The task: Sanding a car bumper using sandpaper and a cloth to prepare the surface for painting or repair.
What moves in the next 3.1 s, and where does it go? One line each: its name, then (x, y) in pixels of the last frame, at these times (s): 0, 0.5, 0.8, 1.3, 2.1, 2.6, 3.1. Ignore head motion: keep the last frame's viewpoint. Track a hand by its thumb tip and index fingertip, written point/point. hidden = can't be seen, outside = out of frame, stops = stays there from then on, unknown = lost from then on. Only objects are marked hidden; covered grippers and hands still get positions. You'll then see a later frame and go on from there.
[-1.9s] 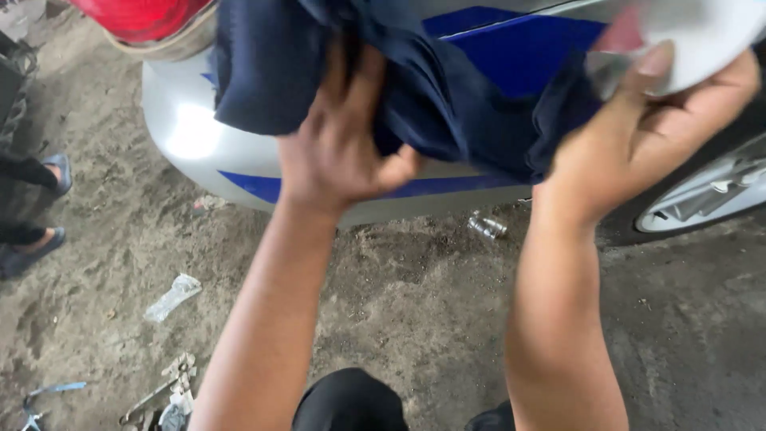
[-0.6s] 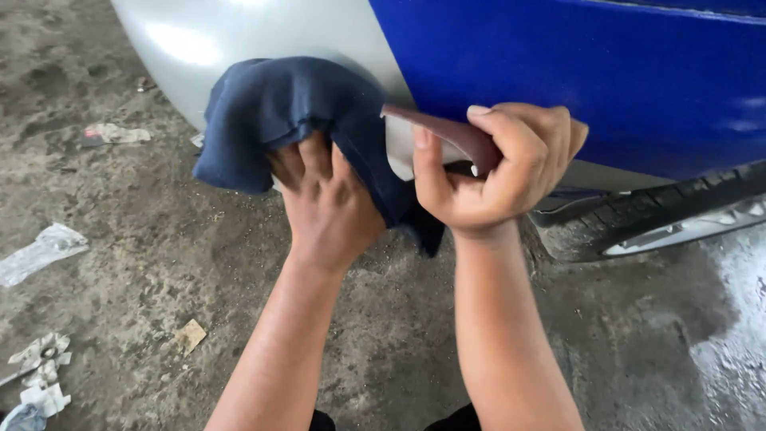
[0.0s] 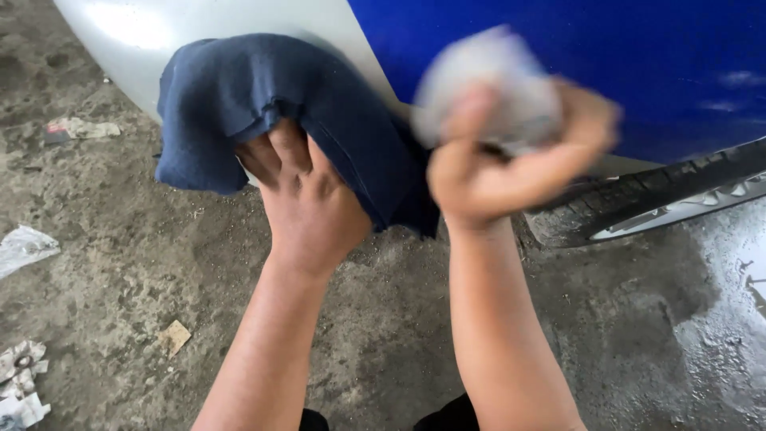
dark navy cloth: (281, 96) (284, 92) (284, 96) (303, 96) (305, 88) (400, 94) (240, 95)
red sandpaper disc with white back: (488, 93) (488, 101) (472, 124) (611, 78) (556, 91) (671, 102) (430, 106)
left hand: (369, 148)/(322, 91) (385, 158)/(329, 103) (401, 164)/(340, 110) (387, 152)/(345, 97) (369, 149)/(330, 93) (441, 158)/(413, 98) (338, 128)/(201, 110)
right hand: (486, 104)/(541, 103) (493, 96)/(555, 98) (461, 102)/(576, 99) (569, 69)/(642, 83) (538, 74)/(610, 94) (694, 87)/(684, 118) (402, 104)/(516, 80)

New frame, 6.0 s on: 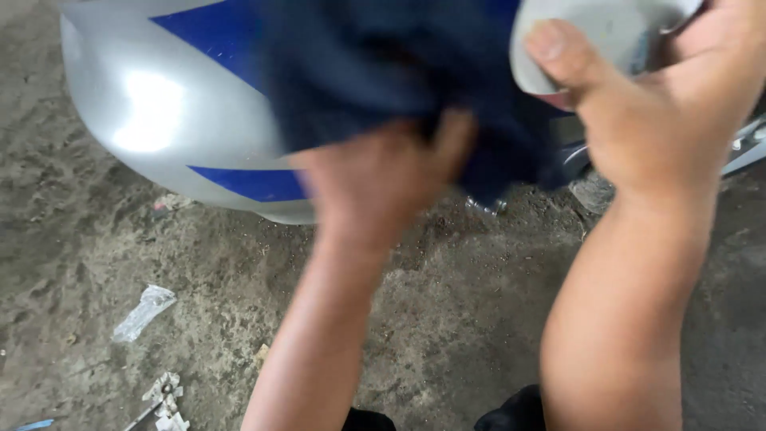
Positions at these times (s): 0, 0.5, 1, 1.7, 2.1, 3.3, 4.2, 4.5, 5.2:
dark navy cloth: (401, 78) (547, 87) (264, 124) (246, 190) (251, 173) (269, 177) (269, 177) (275, 176) (267, 177)
red sandpaper disc with white back: (592, 42) (711, 58) (560, 89) (316, 138) (232, 185) (233, 142) (287, 95) (314, 80) (257, 111)
left hand: (447, 112)/(393, 116) (528, 140)/(541, 124) (391, 190)/(244, 153) (299, 173)/(234, 164) (303, 179)/(290, 167) (338, 190)/(248, 191) (344, 202)/(258, 180) (344, 203)/(266, 178) (333, 204)/(263, 174)
right hand: (519, 49)/(590, 25) (730, 16)/(701, 52) unknown

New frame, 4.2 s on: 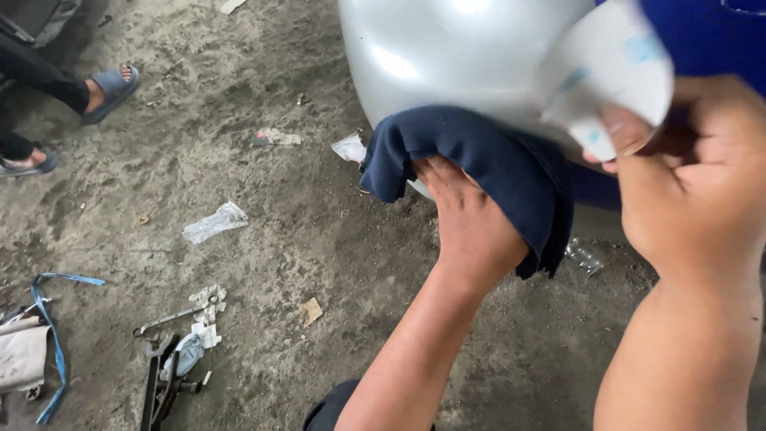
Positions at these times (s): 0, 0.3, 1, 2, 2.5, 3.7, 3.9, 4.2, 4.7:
dark navy cloth: (473, 146) (473, 148) (467, 145) (472, 140) (482, 133) (460, 127) stops
red sandpaper disc with white back: (607, 78) (635, 74) (567, 81) (591, 77) (623, 80) (586, 89) (655, 71) (581, 93) (637, 74)
left hand: (526, 197)/(470, 145) (521, 198)/(470, 146) (511, 195)/(472, 141) (526, 183)/(461, 122) (506, 187)/(456, 135) (510, 173)/(431, 116) (505, 175)/(427, 119) stops
right hand: (612, 109)/(632, 104) (620, 116)/(649, 103) (571, 110)/(593, 118) (587, 102)/(612, 113) (599, 112)/(641, 118) (597, 106)/(632, 122) (613, 101)/(649, 108) (600, 112)/(632, 120) (616, 107)/(650, 110)

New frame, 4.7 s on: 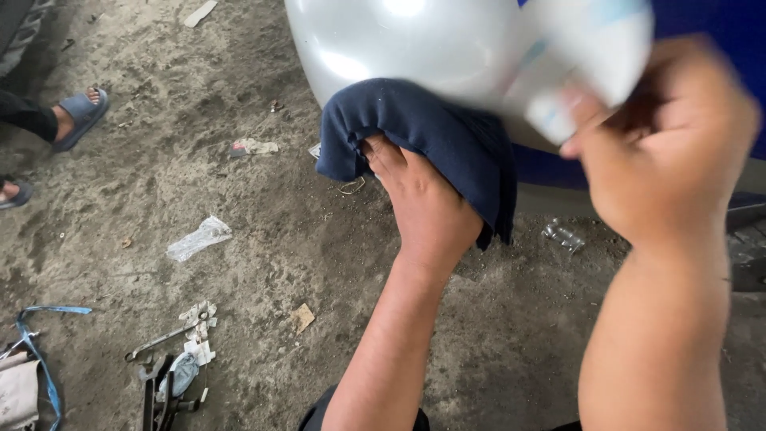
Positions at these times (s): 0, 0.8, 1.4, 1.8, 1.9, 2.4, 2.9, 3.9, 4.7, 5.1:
red sandpaper disc with white back: (578, 60) (540, 68) (534, 73) (632, 41) (574, 53) (645, 38) (659, 37) (593, 45) (570, 50) (550, 69)
left hand: (471, 172)/(393, 123) (469, 177)/(392, 129) (468, 176)/(392, 131) (473, 172)/(391, 128) (472, 174)/(392, 132) (473, 172)/(393, 125) (471, 172)/(392, 128) (480, 184)/(408, 130) stops
right hand: (563, 94)/(594, 94) (550, 98)/(578, 106) (549, 108)/(569, 106) (617, 48)/(653, 67) (571, 76)/(602, 86) (630, 39)/(665, 59) (635, 43)/(670, 62) (591, 83)/(624, 86) (576, 75)/(602, 85) (566, 96)/(593, 99)

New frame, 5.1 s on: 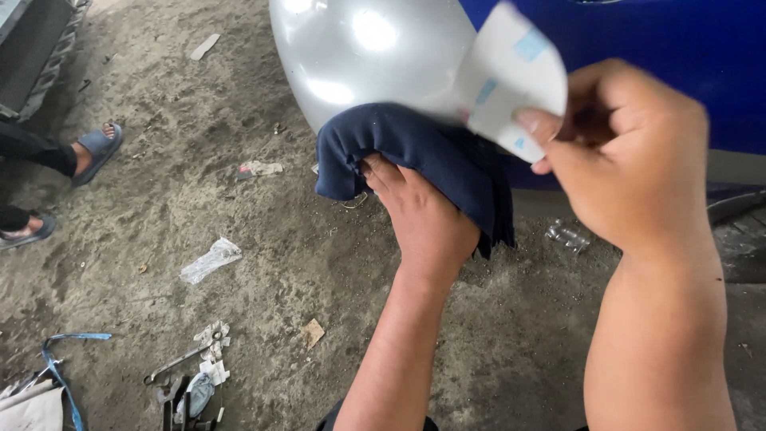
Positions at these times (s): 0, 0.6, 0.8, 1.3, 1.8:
dark navy cloth: (419, 146) (424, 147) (422, 146) (552, 148) (419, 116)
red sandpaper disc with white back: (512, 84) (590, 46) (513, 96) (742, 37) (511, 98)
left hand: (465, 194)/(390, 148) (465, 189)/(400, 144) (468, 183)/(397, 136) (540, 196)/(562, 184) (455, 189)/(422, 131)
right hand: (530, 107)/(554, 108) (582, 59)/(612, 76) (539, 107)/(567, 109) (750, 45)/(693, 107) (552, 96)/(567, 96)

